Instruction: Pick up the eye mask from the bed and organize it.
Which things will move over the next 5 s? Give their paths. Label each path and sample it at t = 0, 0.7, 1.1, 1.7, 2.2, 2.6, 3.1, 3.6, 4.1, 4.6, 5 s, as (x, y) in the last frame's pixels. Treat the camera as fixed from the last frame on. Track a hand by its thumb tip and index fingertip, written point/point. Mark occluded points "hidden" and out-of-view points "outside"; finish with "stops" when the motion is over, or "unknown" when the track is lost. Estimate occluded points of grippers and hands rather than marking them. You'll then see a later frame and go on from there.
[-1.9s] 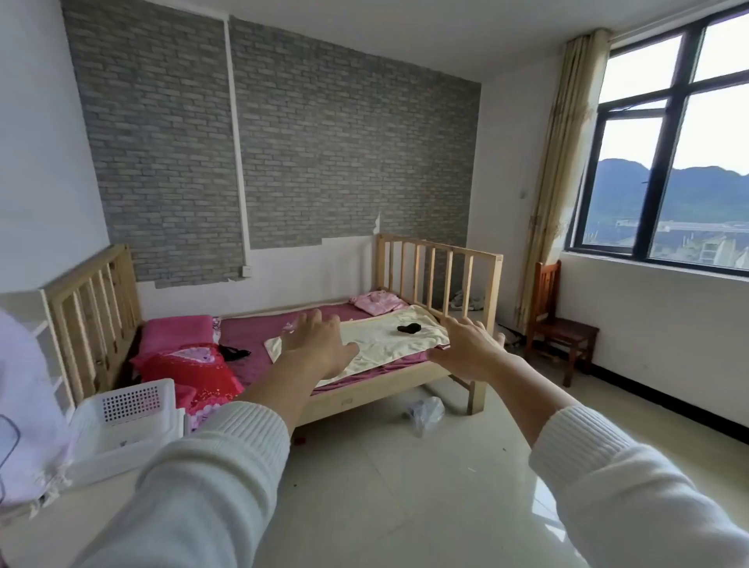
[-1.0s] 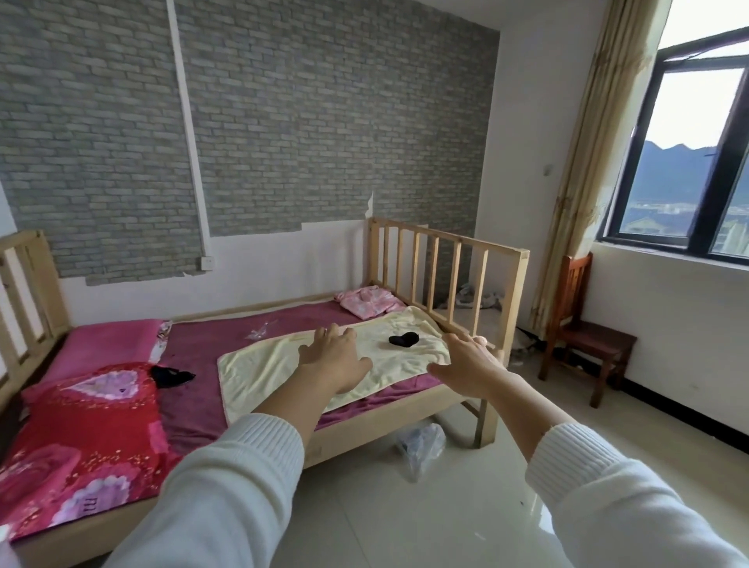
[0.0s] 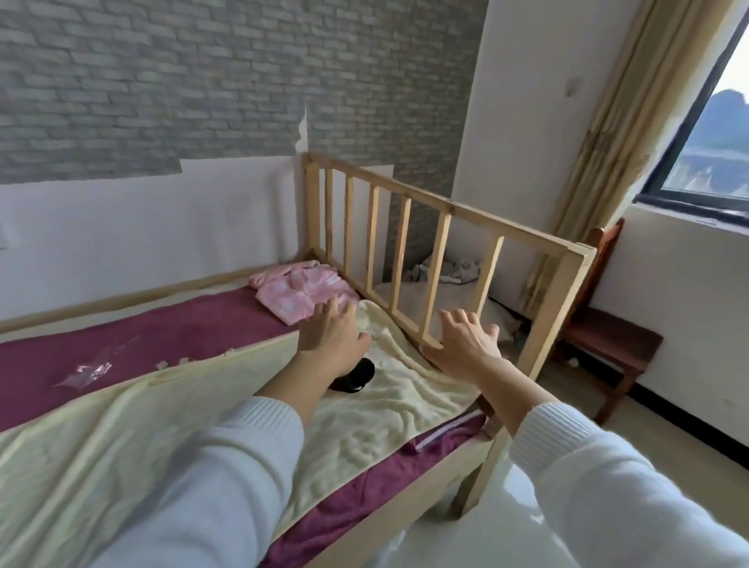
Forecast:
pink and black eye mask: (355, 376) (355, 376) (355, 376) (342, 355) (319, 327) (292, 287) (310, 281) (306, 274) (314, 264) (314, 267) (281, 336)
left hand: (364, 332)/(351, 308) (335, 364)/(328, 365) (332, 375)/(318, 370) (335, 363)/(330, 359) (312, 325)/(316, 321) (284, 294)/(277, 288) (303, 292)/(297, 285) (296, 287)/(290, 281) (302, 276)/(296, 278) (315, 303)/(315, 304) (261, 356)/(267, 357)
right hand: (419, 343)/(438, 313) (375, 364)/(385, 360) (364, 374)/(377, 374) (356, 354)/(352, 349) (342, 319)/(326, 316) (346, 281)/(342, 280) (345, 259)/(347, 257) (331, 276)/(327, 289) (329, 278)/(324, 279) (327, 285)/(325, 284) (295, 329)/(296, 327)

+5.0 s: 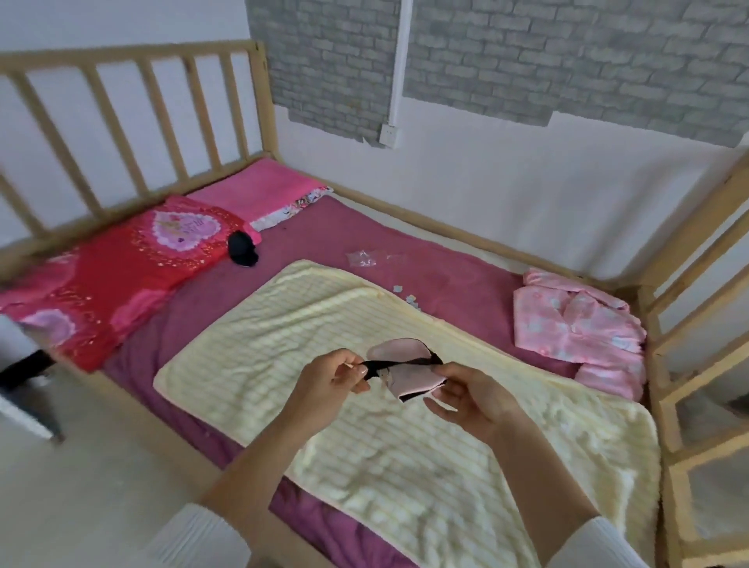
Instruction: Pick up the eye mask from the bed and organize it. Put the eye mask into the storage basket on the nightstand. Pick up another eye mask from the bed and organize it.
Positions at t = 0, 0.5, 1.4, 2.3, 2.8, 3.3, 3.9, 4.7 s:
pink and black eye mask: (404, 368) (90, 382) outside outside stops
purple and black eye mask: (242, 248) (242, 248) (242, 248) (242, 248) (242, 248) (242, 248) (242, 248) (208, 227)
left hand: (365, 367)/(369, 373) (45, 394)/(40, 394) outside outside outside (155, 234)/(163, 230) (200, 256)/(205, 248) (197, 224)/(200, 229)
right hand: (432, 374)/(434, 373) (95, 383)/(98, 383) outside outside (32, 222)/(44, 223) (185, 241)/(187, 242) (245, 258)/(262, 260) (209, 224)/(214, 226)

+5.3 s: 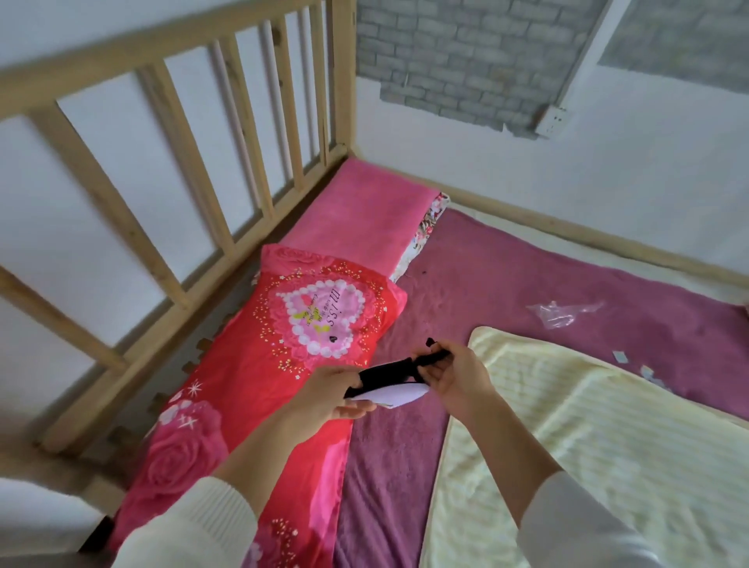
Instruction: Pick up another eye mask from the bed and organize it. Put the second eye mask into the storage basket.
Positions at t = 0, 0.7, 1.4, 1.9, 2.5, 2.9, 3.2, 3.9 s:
purple and black eye mask: (392, 383) (371, 379) (401, 444) (377, 432) (421, 368) (372, 376) (331, 408) outside
left hand: (363, 386)/(376, 383) (359, 379)/(332, 389) (390, 449)/(353, 459) (368, 445)/(355, 455) (361, 470)/(365, 473) (396, 474)/(400, 463) (264, 486)/(267, 475) outside
right hand: (434, 346)/(433, 350) (491, 405)/(487, 407) (476, 422)/(473, 417) (458, 477)/(438, 479) (422, 428)/(412, 435) (375, 432)/(362, 442) (357, 438)/(356, 436) outside

